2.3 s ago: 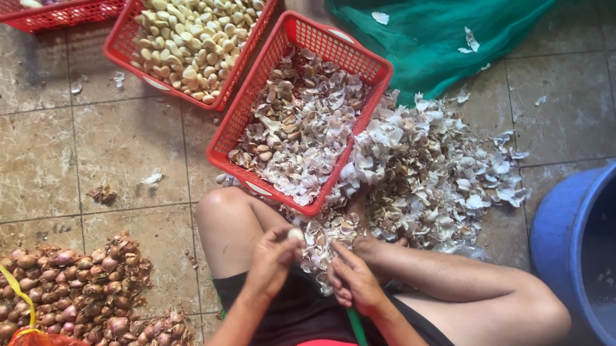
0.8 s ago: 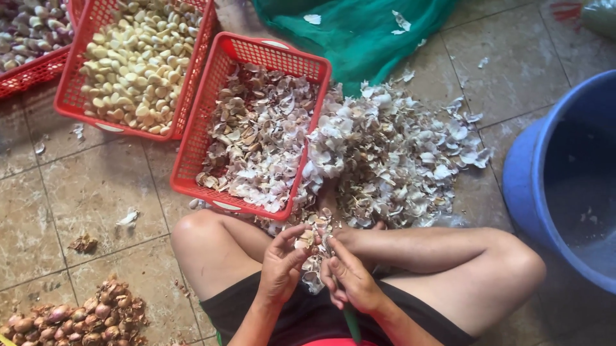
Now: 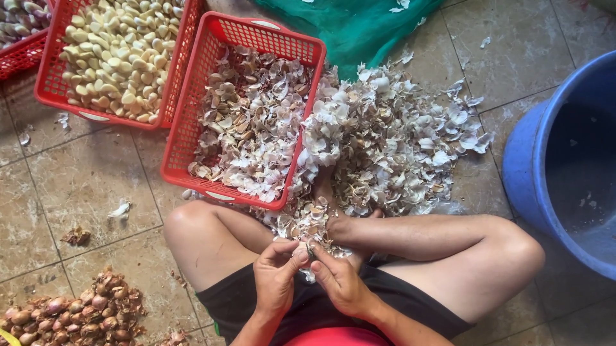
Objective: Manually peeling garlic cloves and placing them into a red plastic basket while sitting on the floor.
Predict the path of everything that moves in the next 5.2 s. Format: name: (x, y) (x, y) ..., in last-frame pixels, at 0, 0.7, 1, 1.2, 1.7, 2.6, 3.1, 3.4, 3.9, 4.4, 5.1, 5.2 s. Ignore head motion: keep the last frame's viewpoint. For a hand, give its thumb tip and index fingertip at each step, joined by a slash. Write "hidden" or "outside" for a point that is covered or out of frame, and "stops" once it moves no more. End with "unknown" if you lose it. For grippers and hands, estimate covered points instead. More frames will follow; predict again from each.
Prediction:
green-handled knife: (325, 274) (342, 287) (354, 276) (339, 292) (338, 295) (338, 293) (340, 296) (337, 297) (339, 299) (345, 295) (339, 294) (339, 299)
left hand: (303, 258)/(299, 247) (309, 262)/(306, 240) (302, 261)/(300, 240) (309, 267)/(300, 245) (301, 267)/(293, 242) (305, 266)/(298, 244) (302, 268)/(293, 243) (290, 262)/(288, 243) (300, 252)/(305, 247) (299, 255)/(293, 235) (303, 263)/(300, 248) (303, 262)/(299, 250)
right hand: (315, 266)/(304, 241) (328, 247)/(314, 228) (344, 242)/(336, 214) (320, 272)/(309, 236) (321, 269)/(311, 234) (320, 274)/(304, 243) (316, 266)/(300, 245) (317, 261)/(303, 242) (326, 259)/(312, 239) (325, 259)/(312, 234) (315, 267)/(300, 246) (317, 265)/(301, 244)

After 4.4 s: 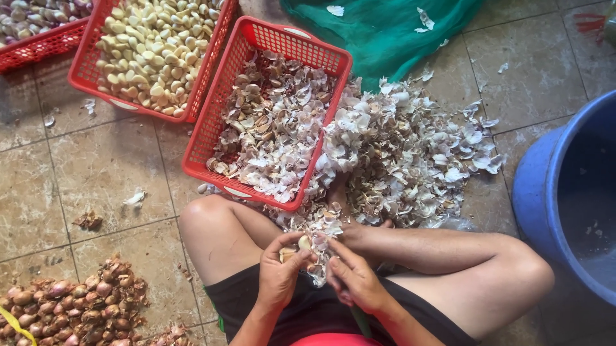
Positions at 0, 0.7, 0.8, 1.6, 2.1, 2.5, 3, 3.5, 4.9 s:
green-handled knife: (350, 297) (345, 295) (344, 300) (340, 299) (340, 298) (347, 282) (349, 279) (346, 297) (347, 291)
garlic clove: (305, 243) (309, 252) (310, 252) (306, 246) (304, 248) (287, 231) hidden hidden hidden
garlic clove: hidden hidden hidden hidden hidden hidden (233, 172) (300, 235) (301, 254)
left hand: (307, 255)/(302, 234) (311, 262)/(310, 247) (311, 261)/(309, 249) (309, 260)/(305, 251) (302, 257)/(296, 252) (280, 234)/(282, 226) (224, 169)/(228, 151) (305, 246)/(305, 222) (298, 261)/(299, 238)
right hand: (333, 260)/(320, 235) (322, 267)/(308, 246) (324, 266)/(309, 244) (322, 260)/(310, 235) (320, 263)/(308, 243) (339, 239)/(333, 220) (341, 238)/(338, 217) (333, 258)/(317, 230) (345, 242)/(331, 239)

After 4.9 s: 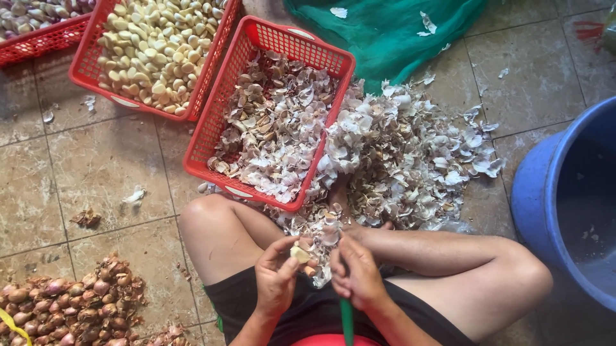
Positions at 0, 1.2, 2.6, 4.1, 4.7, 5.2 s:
left hand: (297, 261)/(297, 238) (312, 270)/(311, 250) (302, 263)/(296, 237) (289, 260)/(293, 247) (294, 268)/(291, 258) (311, 253)/(305, 235)
right hand: (343, 242)/(329, 240) (321, 268)/(306, 244) (329, 266)/(318, 235) (322, 271)/(310, 239) (318, 270)/(297, 256) (319, 258)/(306, 236)

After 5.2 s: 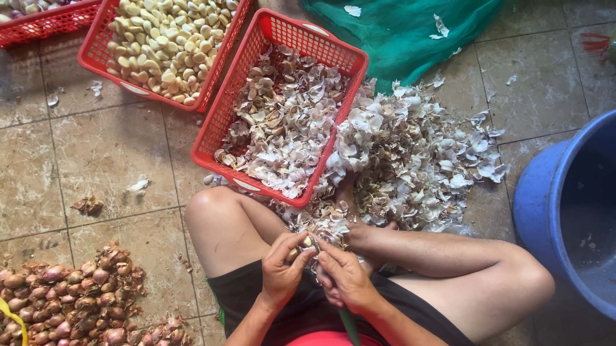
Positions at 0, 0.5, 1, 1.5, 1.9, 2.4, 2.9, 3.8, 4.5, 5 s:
green-handled knife: (336, 293) (345, 291) (343, 289) (344, 283) (344, 286) (349, 288) (359, 287) (358, 278) (355, 278) (365, 292)
garlic clove: (306, 241) (294, 233) (182, 103) hidden hidden hidden hidden hidden hidden hidden
garlic clove: (279, 249) (280, 240) (195, 129) (284, 214) (306, 236) (309, 243) (306, 230) hidden hidden hidden
left hand: (313, 252)/(308, 234) (288, 238)/(295, 225) (182, 117)/(188, 99) (288, 223)/(288, 204) (307, 245)/(301, 225) (305, 248)/(307, 230) (309, 241)/(303, 217) (226, 105)/(222, 94) (256, 158)/(256, 152) (339, 237)/(346, 229)
right hand: (321, 257)/(308, 235) (333, 245)/(321, 222) (331, 249)/(323, 229) (333, 253)/(322, 221) (327, 262)/(317, 225) (337, 251)/(321, 230) (356, 251)/(342, 229) (345, 254)/(339, 244) (351, 247)/(347, 229) (362, 257)/(349, 232)

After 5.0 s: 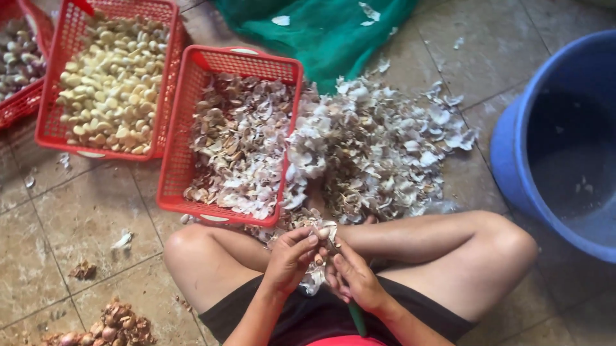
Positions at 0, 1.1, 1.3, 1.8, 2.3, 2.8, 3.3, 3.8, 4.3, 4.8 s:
green-handled knife: (347, 291) (394, 276) (382, 284) (372, 288) (369, 290) (363, 293) (356, 299) (356, 301) (362, 295) (352, 300)
garlic clove: (321, 234) hidden hidden hidden hidden hidden (325, 252) (325, 258) (318, 258) (318, 256)
left hand: (314, 241)/(321, 231) (314, 254)/(313, 246) (338, 263)/(328, 261) (335, 267)/(331, 264) (319, 269)/(319, 269) (315, 274)/(315, 271) (329, 266)/(328, 257) (326, 268)/(324, 261) (315, 261)/(315, 255) (316, 262)/(314, 246)
right hand: (338, 257)/(325, 234) (395, 236)/(385, 215) (376, 247)/(368, 226) (366, 250)/(352, 235) (359, 253)/(347, 235) (352, 261)/(338, 242) (341, 264)/(320, 246) (335, 272)/(317, 251) (353, 249)/(333, 238) (334, 271)/(321, 240)

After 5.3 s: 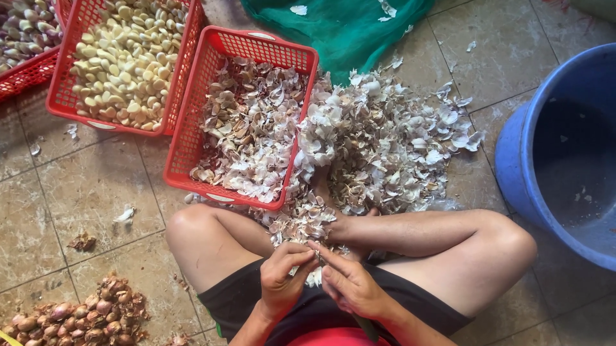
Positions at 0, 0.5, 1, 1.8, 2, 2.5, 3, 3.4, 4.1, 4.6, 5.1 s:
green-handled knife: (346, 298) (353, 293) (343, 290) (351, 291) (344, 293) (338, 295) (340, 294) (336, 284) (337, 284) (338, 283) (345, 292)
red basket of garlic skins and cloves: (242, 117) (242, 117) (242, 117) (242, 117) (242, 117) (242, 117) (242, 117) (242, 117) (252, 133) (244, 129) (244, 129)
garlic clove: (315, 254) (307, 247) (310, 253) (301, 244) (302, 242) (303, 248) (288, 238) hidden hidden hidden hidden
garlic clove: hidden hidden hidden hidden hidden hidden hidden hidden hidden (235, 179) (302, 233)
left hand: (316, 263)/(314, 254) (305, 251)/(305, 237) (310, 264)/(311, 253) (294, 245)/(296, 235) (293, 246)/(295, 239) (297, 256)/(294, 242) (284, 244)/(283, 234) (189, 151)/(186, 142) (231, 200)/(228, 190) (247, 175)/(250, 179) (299, 234)/(304, 210)
right hand: (326, 270)/(311, 244) (340, 255)/(327, 227) (323, 276)/(310, 245) (341, 250)/(331, 224) (325, 266)/(319, 232) (321, 261)/(310, 233) (327, 256)/(319, 233) (323, 252)/(319, 230) (323, 251)/(318, 232) (325, 249)/(318, 229) (328, 259)/(319, 231)

